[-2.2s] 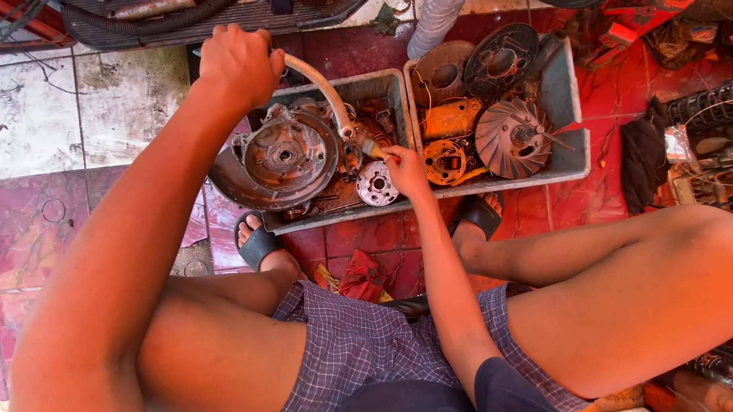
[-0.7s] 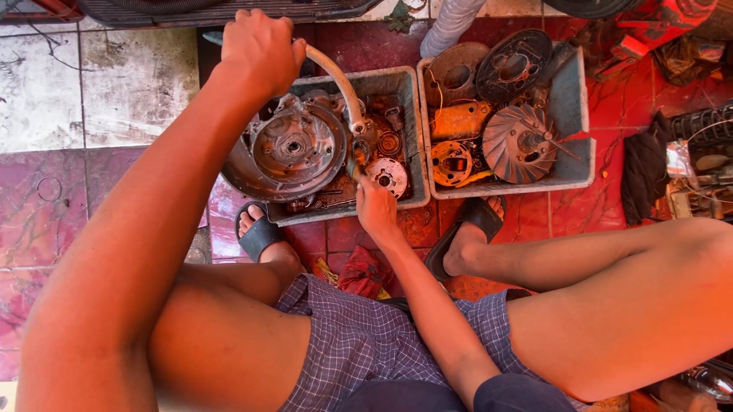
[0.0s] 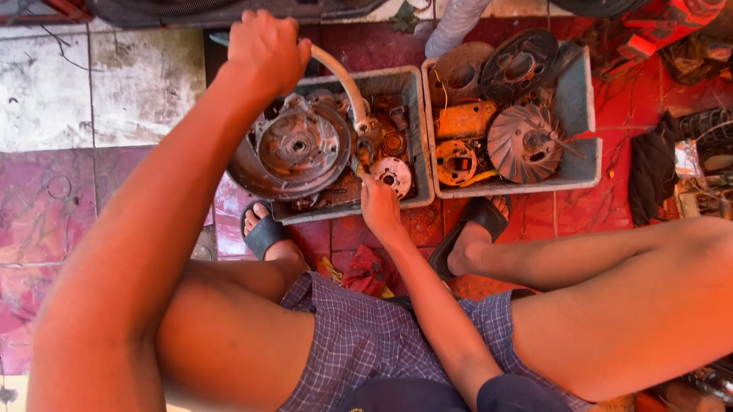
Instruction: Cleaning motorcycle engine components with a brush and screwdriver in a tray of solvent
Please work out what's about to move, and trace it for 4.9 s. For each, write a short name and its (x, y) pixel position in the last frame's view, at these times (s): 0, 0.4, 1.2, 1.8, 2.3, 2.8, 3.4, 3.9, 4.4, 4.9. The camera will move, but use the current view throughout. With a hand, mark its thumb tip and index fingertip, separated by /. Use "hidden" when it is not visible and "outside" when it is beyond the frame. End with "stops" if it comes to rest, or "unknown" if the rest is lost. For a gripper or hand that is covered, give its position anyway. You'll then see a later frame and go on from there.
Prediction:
wooden paintbrush with orange tip: (362, 172) (362, 176) (362, 174) (359, 182) (359, 179) (361, 180) (365, 159) (363, 157) (360, 179) (360, 177)
right hand: (367, 189)/(363, 178) (369, 190)/(362, 179) (365, 188)/(360, 173) (366, 193)/(359, 186) (367, 190)/(360, 185) (366, 191)/(362, 183) (369, 175)/(366, 157) (368, 170)/(361, 153) (364, 191)/(360, 182) (366, 187)/(361, 180)

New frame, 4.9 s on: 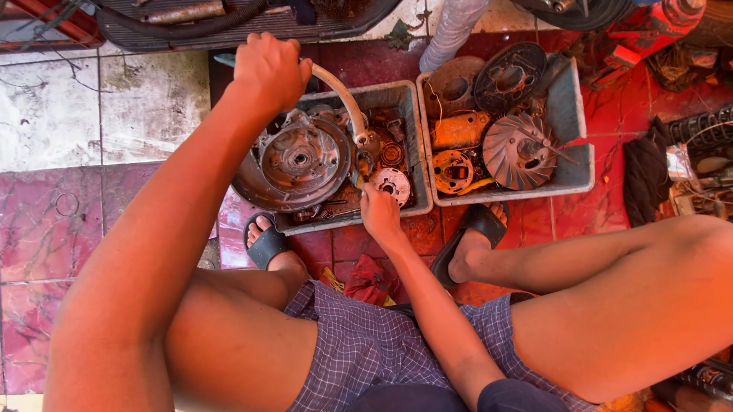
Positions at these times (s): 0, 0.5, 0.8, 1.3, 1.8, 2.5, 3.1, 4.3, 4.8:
wooden paintbrush with orange tip: (361, 184) (362, 193) (362, 179) (363, 174) (363, 174) (373, 160) (379, 154) (372, 157) (397, 159)
right hand: (367, 195)/(361, 188) (369, 199)/(364, 194) (368, 190)/(364, 179) (368, 187)/(367, 186) (373, 177)/(369, 173) (376, 166)/(374, 159) (387, 163)/(384, 155) (381, 164)/(375, 155) (405, 166)/(403, 160)

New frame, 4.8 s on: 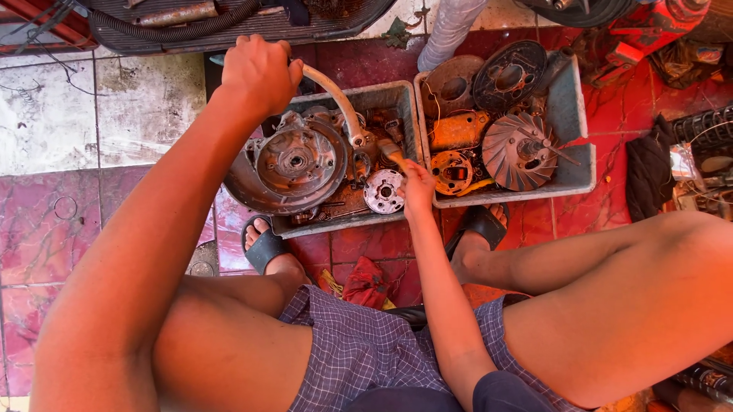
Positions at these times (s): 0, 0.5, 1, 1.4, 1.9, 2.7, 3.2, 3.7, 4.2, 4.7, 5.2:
metal engine casing with kick-start lever: (310, 160) (312, 160) (313, 161) (314, 160) (314, 160) (333, 160) (337, 148) (343, 152) (326, 161) (320, 163) (322, 168)
wooden paintbrush with orange tip: (397, 159) (394, 161) (390, 160) (391, 163) (397, 159) (459, 94) (577, 55) (559, 65) (487, 116) (419, 185) (397, 189)
left hand: (302, 59)/(280, 61) (304, 60)/(283, 62) (307, 65)/(286, 64) (308, 68)/(286, 66) (311, 90)/(288, 73) (340, 137)/(314, 119) (319, 149)/(302, 122) (315, 171)/(318, 135) (296, 198)/(293, 165) (328, 176)/(301, 161) (301, 143)/(301, 147)
right hand: (405, 166)/(403, 160) (403, 166)/(399, 158) (403, 167)/(397, 159) (401, 170)/(396, 162) (407, 164)/(404, 157) (478, 87)/(468, 82) (614, 33)/(582, 44) (593, 47)/(565, 53) (513, 107)/(489, 107) (421, 189)/(410, 182) (393, 190)/(389, 189)

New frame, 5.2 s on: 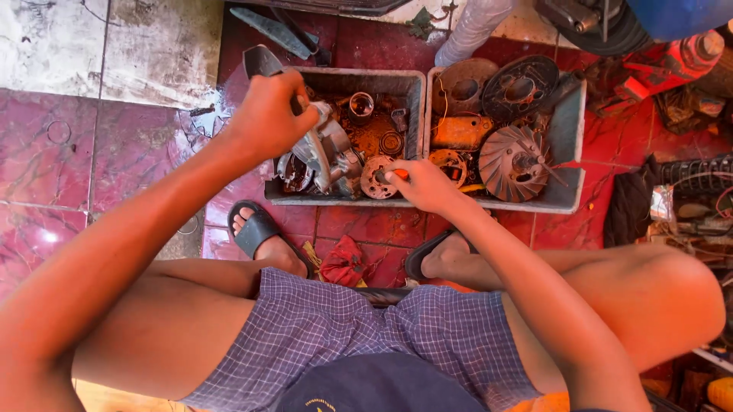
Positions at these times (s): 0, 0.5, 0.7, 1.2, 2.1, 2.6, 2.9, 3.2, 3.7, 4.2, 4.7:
metal engine casing with kick-start lever: (323, 140) (349, 119) (375, 121) (370, 130) (349, 134) (334, 139) (331, 132) (331, 130) (333, 130) (340, 123) (337, 119)
wooden paintbrush with orange tip: (392, 175) (448, 153) (467, 129) (463, 140) (447, 133) (408, 142) (377, 139) (386, 132) (394, 137) (412, 148) (421, 143)
left hand: (307, 111)/(306, 115) (322, 67)/(312, 78) (340, 55)/(324, 70) (307, 76)/(306, 77) (246, 71)/(240, 74) (213, 86)/(210, 88) (207, 81)/(205, 86) (202, 83)/(197, 88) (201, 80)/(200, 87) (204, 74)/(204, 81) (215, 67)/(193, 75)
right hand: (387, 175)/(385, 174) (450, 148)/(441, 147) (475, 125)/(462, 127) (475, 135)/(464, 135) (460, 134)/(447, 131) (412, 140)/(403, 142) (378, 144)/(377, 144) (392, 139)/(386, 138) (399, 138)/(399, 147) (423, 159)/(420, 157) (429, 153)/(427, 149)

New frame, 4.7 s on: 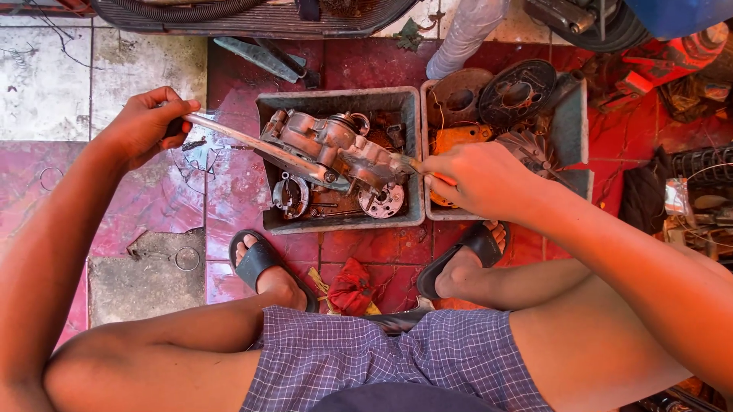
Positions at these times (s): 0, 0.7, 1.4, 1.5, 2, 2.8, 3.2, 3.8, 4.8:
metal engine casing with kick-start lever: (330, 144) (332, 145) (330, 135) (333, 144) (331, 160) (320, 157) (319, 154) (323, 151) (325, 150)
wooden paintbrush with orange tip: (420, 168) (420, 174) (430, 154) (434, 153) (425, 161) (395, 157) (384, 167) (400, 165) (394, 175)
left hand: (197, 104)/(175, 116) (184, 116)/(194, 126) (191, 156)/(201, 145) (213, 179)/(188, 163) (207, 145)/(199, 159) (237, 152)/(204, 168) (251, 168)/(204, 167) (254, 164)/(206, 165) (251, 159)/(207, 164)
right hand: (430, 180)/(427, 174) (426, 187)/(429, 183) (437, 168)/(431, 161) (442, 169)/(433, 158) (434, 174)/(426, 164) (403, 171)/(399, 165) (397, 173)/(395, 176) (407, 182)/(422, 185) (402, 179)/(411, 187)

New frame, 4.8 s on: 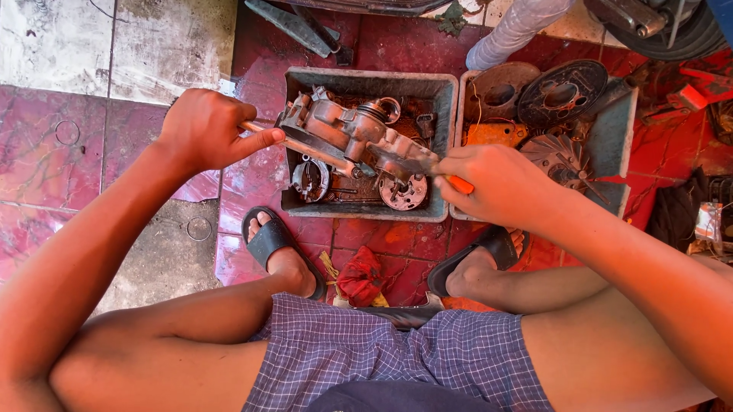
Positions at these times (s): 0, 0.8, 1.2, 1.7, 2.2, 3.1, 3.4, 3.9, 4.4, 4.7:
wooden paintbrush with orange tip: (429, 171) (437, 152) (447, 162) (445, 160) (439, 156) (436, 183) (424, 180) (419, 176) (440, 190) (438, 188)
left hand: (278, 136)/(232, 137) (277, 131)/(228, 135) (277, 134)/(222, 140) (276, 133)/(221, 138) (277, 132)/(222, 138) (273, 135)/(220, 140) (274, 135)/(219, 140) (279, 127)/(224, 134) (280, 118)/(223, 125) (280, 115)/(224, 124)
right hand: (439, 177)/(446, 185) (444, 174)/(435, 165) (452, 178)/(456, 177) (453, 173)/(467, 175) (444, 165)/(451, 170) (458, 206)/(438, 197) (441, 201)/(426, 187) (427, 194)/(423, 191) (444, 207)/(436, 192) (439, 200)/(430, 182)

